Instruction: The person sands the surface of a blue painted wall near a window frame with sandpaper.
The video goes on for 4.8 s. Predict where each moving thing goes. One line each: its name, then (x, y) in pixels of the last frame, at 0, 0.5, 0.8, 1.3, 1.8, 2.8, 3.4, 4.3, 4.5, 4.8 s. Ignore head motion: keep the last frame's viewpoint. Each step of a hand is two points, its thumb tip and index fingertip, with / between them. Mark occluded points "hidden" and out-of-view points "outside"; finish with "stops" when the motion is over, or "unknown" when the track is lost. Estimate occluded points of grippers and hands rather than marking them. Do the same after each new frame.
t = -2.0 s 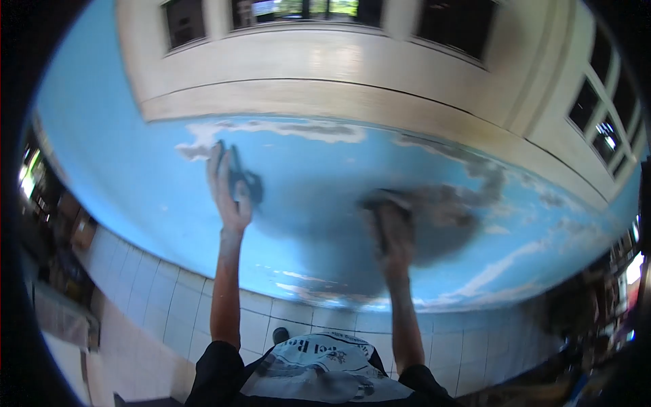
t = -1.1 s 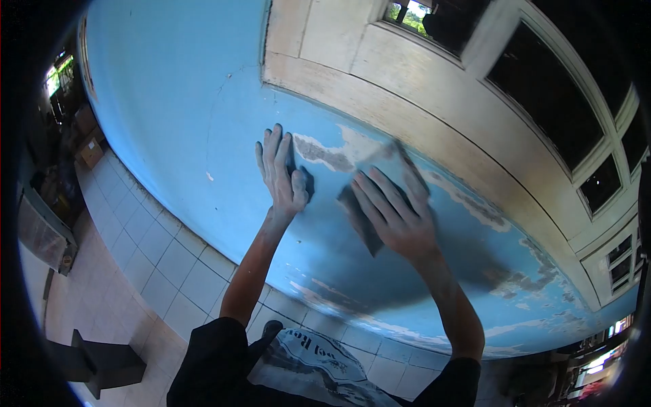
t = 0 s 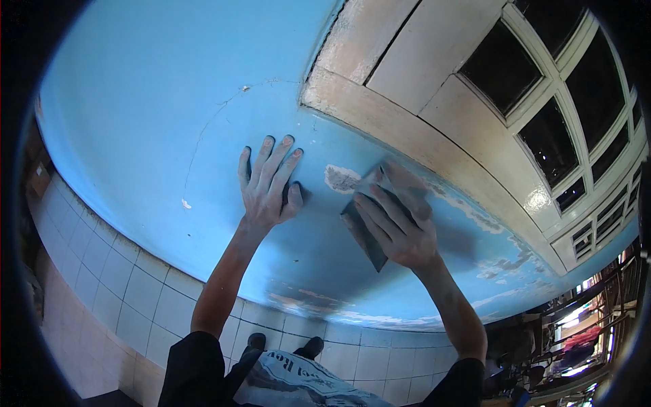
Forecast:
folded gray sandpaper sheet: (384, 209) (399, 216) (390, 215) (398, 215) (412, 217) (395, 217) (397, 213) (391, 214) (398, 217) (393, 213)
right hand: (371, 220)/(365, 209) (372, 225)/(370, 207) (365, 226)/(361, 208) (369, 226)/(369, 207) (378, 217)/(378, 200) (372, 216)/(375, 198) (365, 222)/(367, 201) (360, 216)/(353, 199) (361, 217)/(357, 201) (356, 218)/(353, 200)

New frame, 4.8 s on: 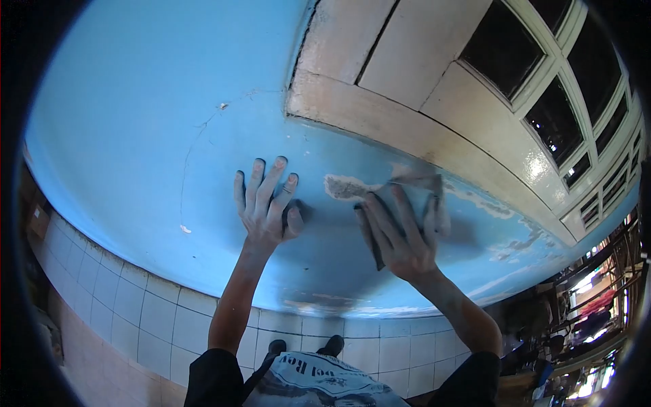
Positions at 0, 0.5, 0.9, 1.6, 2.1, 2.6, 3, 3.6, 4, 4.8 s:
folded gray sandpaper sheet: (402, 214) (369, 212) (419, 232) (465, 230) (461, 233) (466, 249) (489, 240) (473, 244) (489, 242) (530, 249)
left hand: (291, 206)/(290, 173) (292, 204)/(292, 175) (289, 202)/(285, 172) (287, 200)/(285, 172) (291, 199)/(286, 172) (360, 224)/(355, 187) (375, 219)/(359, 180) (376, 220)/(357, 180) (414, 231)/(414, 198) unknown
right hand: (364, 224)/(358, 206) (348, 233)/(339, 208) (403, 240)/(413, 225) (443, 237)/(455, 219) (433, 247)/(455, 230) (442, 246)/(472, 235) (470, 236)/(492, 230) (465, 246)/(486, 237) (479, 246)/(496, 234) (520, 244)/(525, 232)

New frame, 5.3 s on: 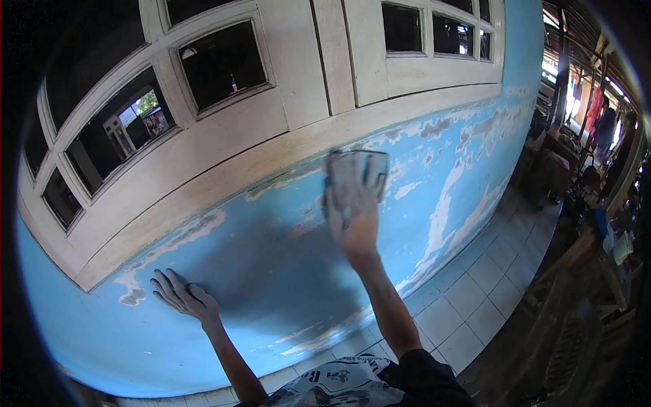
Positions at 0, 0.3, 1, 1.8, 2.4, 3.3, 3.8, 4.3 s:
folded gray sandpaper sheet: (356, 180) (360, 179) (361, 170) (357, 182) (344, 193) (333, 208) (303, 221) (329, 202)
right hand: (333, 197)/(343, 163) (342, 190)/(350, 153) (348, 186)/(347, 149) (346, 190)/(339, 167) (325, 203)/(322, 191) (311, 232)/(311, 213) (283, 252)/(282, 222) (300, 231)/(307, 196)

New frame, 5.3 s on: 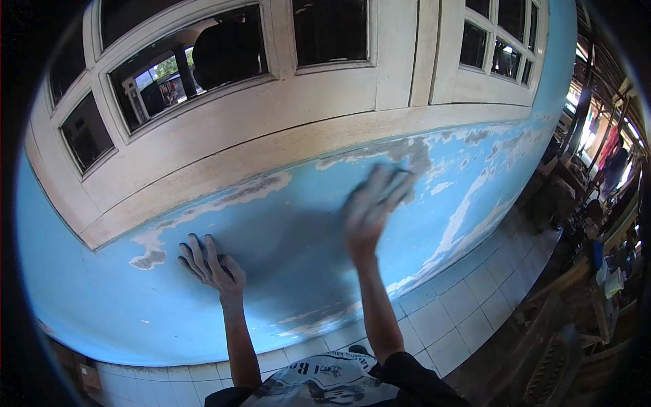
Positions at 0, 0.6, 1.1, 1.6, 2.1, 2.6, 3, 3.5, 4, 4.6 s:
folded gray sandpaper sheet: (378, 190) (374, 185) (336, 206) (350, 183) (384, 179) (365, 183) (387, 169) (345, 196) (317, 227) (322, 217)
left hand: (221, 256)/(205, 235) (223, 256)/(205, 234) (223, 255)/(206, 235) (223, 257)/(206, 236) (226, 259)/(206, 237) (225, 258)/(207, 237) (224, 257)/(206, 236) (224, 256)/(207, 236) (223, 256)/(207, 236) (333, 265)/(340, 254)
right hand: (358, 196)/(382, 170) (341, 195)/(357, 167) (291, 239)/(317, 194) (303, 208)/(320, 173) (340, 190)/(361, 163) (350, 199)/(356, 176) (348, 198)/(350, 175) (322, 228)/(323, 206) (316, 251)/(307, 236) (316, 257)/(306, 235)

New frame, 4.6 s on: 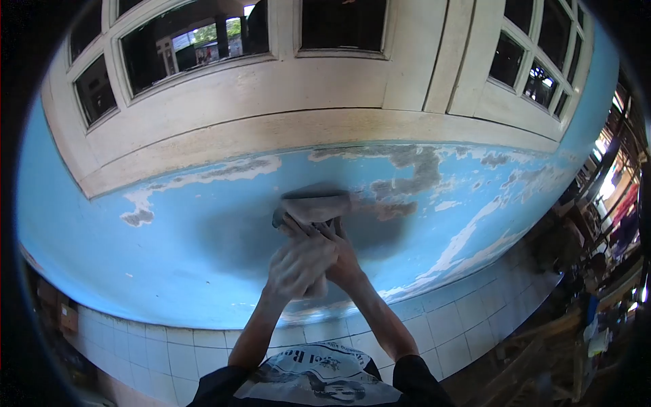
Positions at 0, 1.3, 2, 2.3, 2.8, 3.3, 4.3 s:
folded gray sandpaper sheet: (313, 210) (271, 188) (317, 184) (341, 195) (345, 186) (341, 177) (332, 169)
left hand: (313, 262)/(321, 252) (314, 204)/(284, 165) (354, 200)/(332, 162) (368, 208)/(358, 173) (375, 195)/(365, 158) (362, 190)/(359, 167) (375, 168)/(330, 136)
right hand: (301, 249)/(294, 225) (390, 171)/(372, 147) (396, 171)/(377, 145) (397, 174)/(380, 144) (401, 167)/(388, 140) (411, 170)/(398, 142) (413, 166)/(403, 139)

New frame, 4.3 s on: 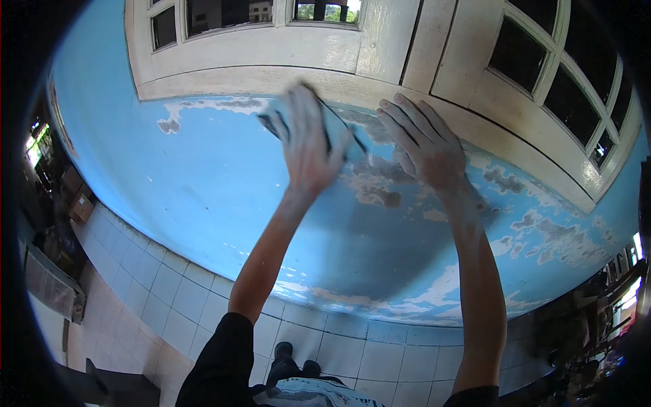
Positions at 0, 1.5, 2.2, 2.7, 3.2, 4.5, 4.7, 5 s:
folded gray sandpaper sheet: (310, 124) (367, 165) (363, 130) (344, 173) (279, 112) (318, 170) (312, 123) (311, 148)
left hand: (355, 138)/(315, 95) (377, 167)/(378, 146) (393, 153)/(395, 126) (343, 176)/(346, 151) (316, 124)/(298, 90) (346, 169)/(333, 135) (350, 134)/(330, 95) (343, 152)/(327, 116)
right hand: (397, 150)/(382, 112) (403, 135)/(395, 106) (432, 128)/(424, 96) (419, 133)/(406, 103) (419, 132)/(405, 104) (394, 159)/(373, 128) stops

